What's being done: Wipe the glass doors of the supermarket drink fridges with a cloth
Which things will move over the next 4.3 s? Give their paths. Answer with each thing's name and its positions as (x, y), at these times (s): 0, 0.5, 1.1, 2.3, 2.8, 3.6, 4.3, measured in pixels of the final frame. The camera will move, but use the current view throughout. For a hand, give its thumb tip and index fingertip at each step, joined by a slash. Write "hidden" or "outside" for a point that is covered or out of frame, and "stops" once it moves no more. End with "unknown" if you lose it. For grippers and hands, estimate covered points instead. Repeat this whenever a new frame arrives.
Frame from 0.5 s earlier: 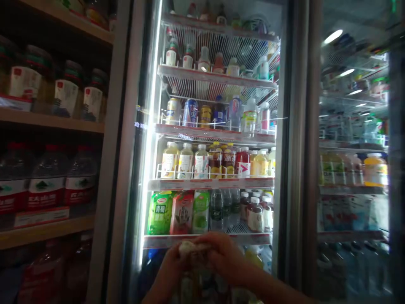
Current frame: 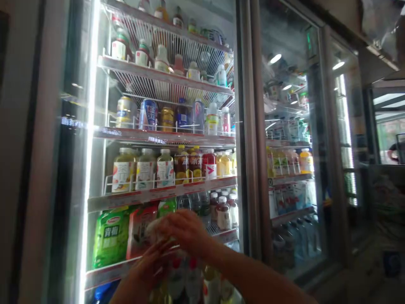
small whitish cloth: (157, 229) (182, 199) outside (229, 240) (240, 207) (223, 168) (196, 177)
right hand: (166, 235)/(158, 227) (182, 236)/(170, 226) outside (236, 239)/(225, 229) (240, 221)/(241, 207) (212, 188)/(213, 173) (200, 189)/(192, 175)

